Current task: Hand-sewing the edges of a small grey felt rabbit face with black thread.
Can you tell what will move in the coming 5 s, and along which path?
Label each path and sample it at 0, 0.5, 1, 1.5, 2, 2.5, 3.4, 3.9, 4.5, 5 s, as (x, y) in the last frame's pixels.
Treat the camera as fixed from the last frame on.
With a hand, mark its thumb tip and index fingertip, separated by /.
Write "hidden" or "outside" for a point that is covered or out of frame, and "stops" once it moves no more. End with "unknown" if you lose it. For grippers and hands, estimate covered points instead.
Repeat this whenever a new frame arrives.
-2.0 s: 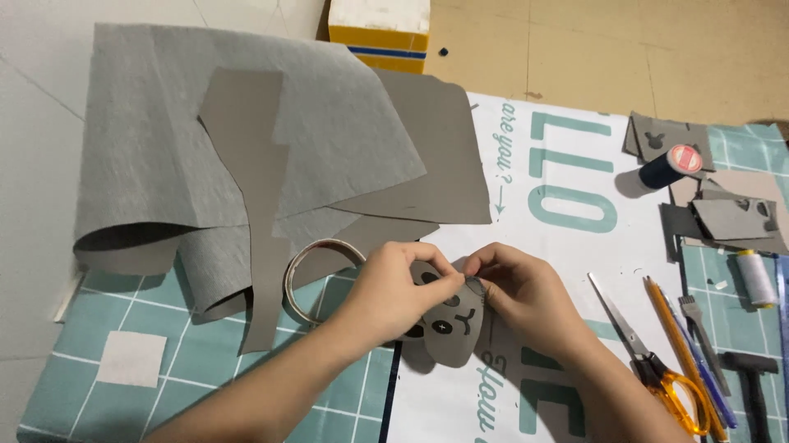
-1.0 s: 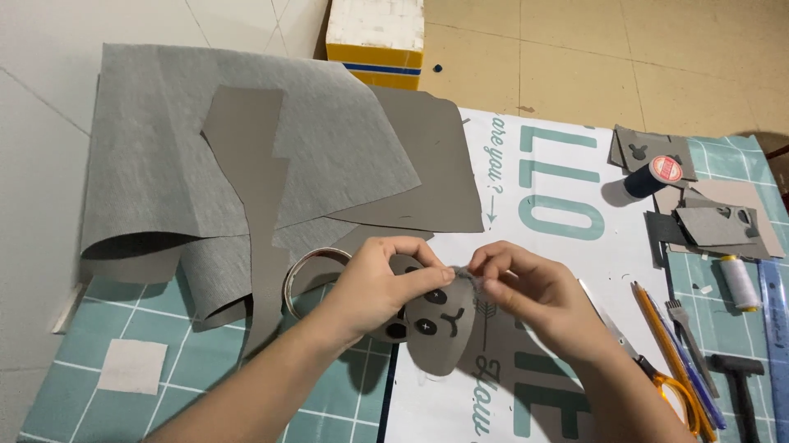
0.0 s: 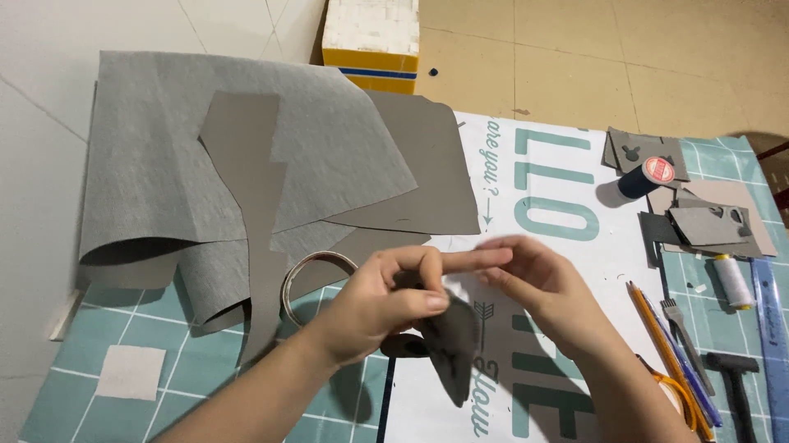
grey felt rabbit face: (446, 340) (450, 334) (450, 334) (454, 334) (444, 329) (447, 342) (451, 369) (454, 355) (453, 358) (436, 330)
needle with black thread: (476, 272) (463, 295) (468, 295) (476, 303) (459, 294) (466, 306) (527, 278) (603, 244) (483, 299) (566, 276)
left hand: (451, 306)/(444, 305) (460, 300)/(450, 313) (451, 299)/(436, 312) (459, 309)/(443, 316) (446, 293)/(439, 304) (453, 305)/(437, 314) (466, 325)/(438, 330) (462, 311)/(443, 319) (468, 321)/(458, 325) (445, 310)/(430, 314)
right hand: (486, 274)/(476, 249) (473, 304)/(471, 296) (482, 297)/(482, 298) (505, 306)/(493, 305) (477, 293)/(475, 293) (497, 294)/(484, 311) (569, 248)/(599, 226) (669, 201)/(683, 203) (486, 301)/(481, 294) (594, 230)/(635, 284)

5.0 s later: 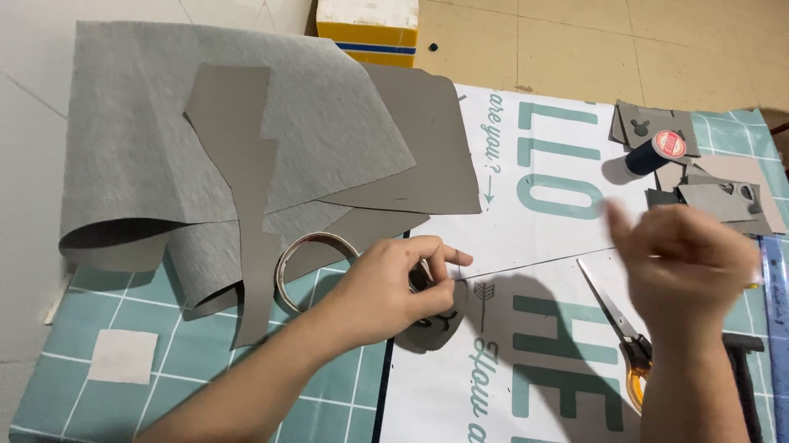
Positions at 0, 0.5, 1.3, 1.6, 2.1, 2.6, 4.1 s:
grey felt rabbit face: (438, 314) (445, 316) (453, 339) (458, 336) (468, 328) (471, 342) (447, 318)
needle with black thread: (573, 256) (632, 242) (475, 305) (482, 303) (487, 290) (501, 308) (473, 279)
left hand: (447, 293)/(431, 297) (454, 287)/(440, 296) (466, 315)/(458, 317) (472, 310)/(463, 315) (469, 301)/(455, 306) (475, 312)/(467, 315) (462, 285)/(444, 291)
right hand: (604, 208)/(647, 264) (680, 198)/(720, 231) (492, 306)/(480, 306) (493, 299)/(491, 304) (497, 291)/(473, 267) (502, 315)/(500, 313) (483, 298)/(487, 299)

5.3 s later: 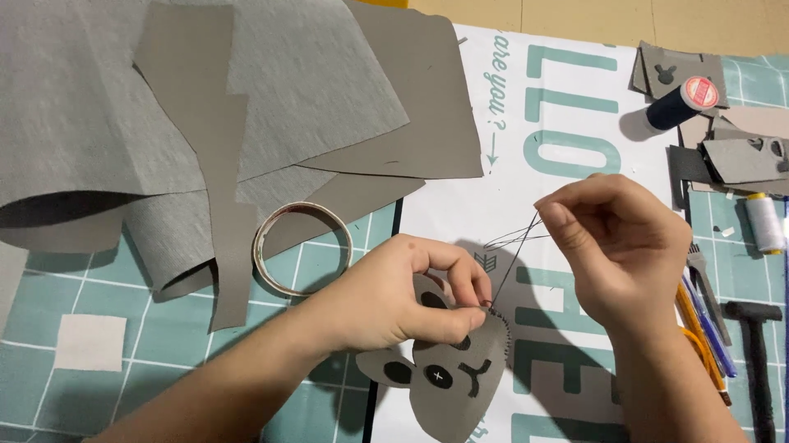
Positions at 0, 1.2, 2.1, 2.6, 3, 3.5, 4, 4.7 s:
grey felt rabbit face: (454, 367) (457, 367) (444, 283) (456, 233) (459, 243) (463, 243) (450, 266) (453, 288)
needle with black thread: (528, 231) (556, 210) (447, 204) (486, 182) (491, 189) (501, 186) (479, 198) (483, 228)
left hand: (478, 322)/(458, 322) (472, 328)/(459, 325) (455, 239)/(466, 230) (457, 242)/(442, 210) (460, 252)/(452, 222) (461, 250)/(460, 232) (460, 260)/(453, 250) (474, 278)/(474, 277)
right hand: (545, 206)/(552, 209) (578, 183)/(595, 202) (482, 265)/(479, 270) (483, 259)/(483, 266) (501, 221)/(490, 225) (499, 241)/(519, 262) (493, 244)/(473, 237) (494, 252)/(487, 272)

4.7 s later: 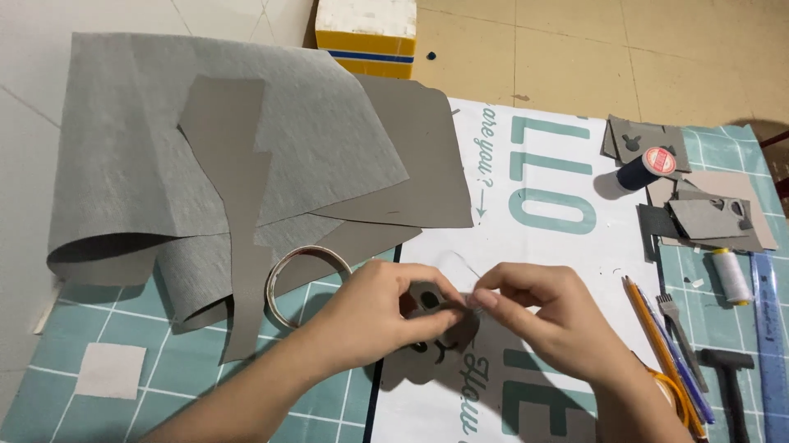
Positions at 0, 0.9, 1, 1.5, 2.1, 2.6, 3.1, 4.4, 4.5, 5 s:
grey felt rabbit face: (441, 325) (456, 318) (452, 312) (454, 291) (456, 296) (456, 298) (465, 319) (438, 332) (439, 337) (438, 327)
needle with black thread: (469, 273) (489, 307) (494, 306) (507, 318) (503, 343) (498, 345) (502, 323) (474, 288) (481, 297) (472, 285)
left hand: (460, 317)/(460, 316) (443, 292)/(460, 311) (444, 287)/(461, 302) (453, 308)/(464, 323) (463, 312)/(460, 336) (462, 317)/(458, 337) (466, 317)/(471, 321) (449, 288)/(449, 291) (454, 295)/(451, 298) (451, 287)/(447, 292)
right hand: (477, 294)/(472, 312) (514, 293)/(490, 296) (526, 281)/(498, 286) (566, 312)/(522, 323) (535, 334)/(518, 330) (526, 343)/(513, 329) (539, 320)/(505, 324) (475, 300)/(470, 293) (475, 298)/(469, 299) (468, 291)/(463, 287)

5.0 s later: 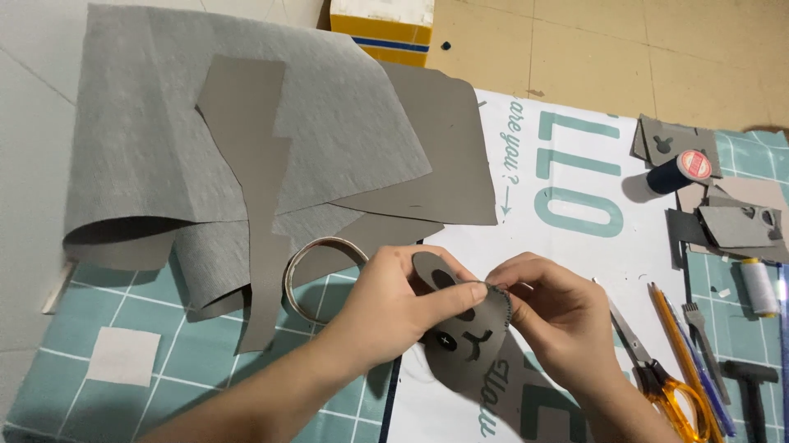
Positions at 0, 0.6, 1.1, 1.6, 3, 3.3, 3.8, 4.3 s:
grey felt rabbit face: (465, 331) (464, 336) (462, 323) (459, 324) (451, 341) (458, 345) (462, 354) (467, 349)
needle with black thread: (501, 288) (506, 300) (500, 281) (495, 282) (507, 292) (497, 301) (504, 310) (501, 308)
left hand: (481, 290)/(476, 294) (485, 297)/(471, 299) (482, 282)/(475, 288) (482, 281)/(469, 294) (471, 293)/(449, 306) (479, 298)/(467, 310) (482, 308)/(472, 321) (489, 307)/(476, 317)
right hand: (497, 295)/(490, 290) (510, 305)/(490, 299) (502, 292)/(492, 290) (515, 296)/(489, 284) (582, 269)/(588, 226) (499, 307)/(499, 291) (518, 301)/(514, 307) (512, 301)/(520, 303)

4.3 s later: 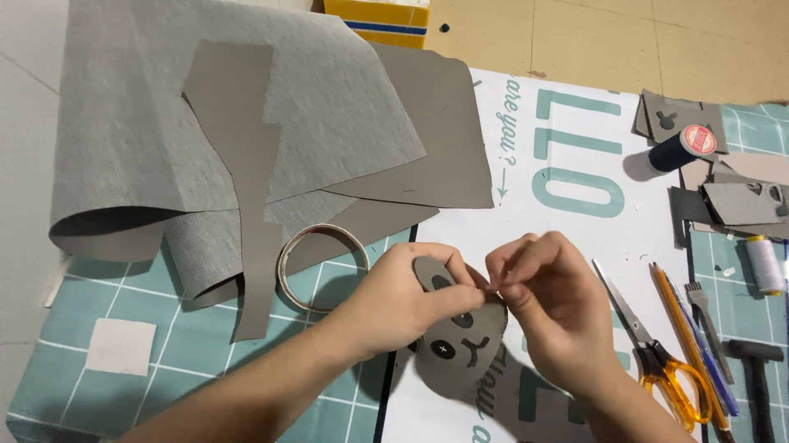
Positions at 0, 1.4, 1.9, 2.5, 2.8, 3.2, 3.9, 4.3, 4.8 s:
grey felt rabbit face: (461, 335) (460, 352) (465, 350) (466, 358) (462, 351) (460, 346) (470, 376) (473, 381) (466, 375)
needle with black thread: (496, 292) (610, 268) (496, 304) (496, 308) (500, 297) (494, 294) (533, 264) (544, 249) (558, 244)
left hand: (484, 292)/(470, 302) (486, 311)/(466, 324) (488, 310)/(471, 315) (488, 323)/(470, 327) (486, 315)/(469, 321) (483, 307)/(459, 310) (491, 333)/(474, 337) (493, 342)/(476, 347) (484, 337)/(474, 339)
right hand: (507, 284)/(515, 286) (729, 201)/(726, 195) (505, 305)/(497, 301) (509, 306)/(504, 303) (522, 290)/(516, 274) (508, 306)/(510, 306) (554, 245)/(561, 246) (564, 227)/(573, 233) (583, 221)/(593, 230)

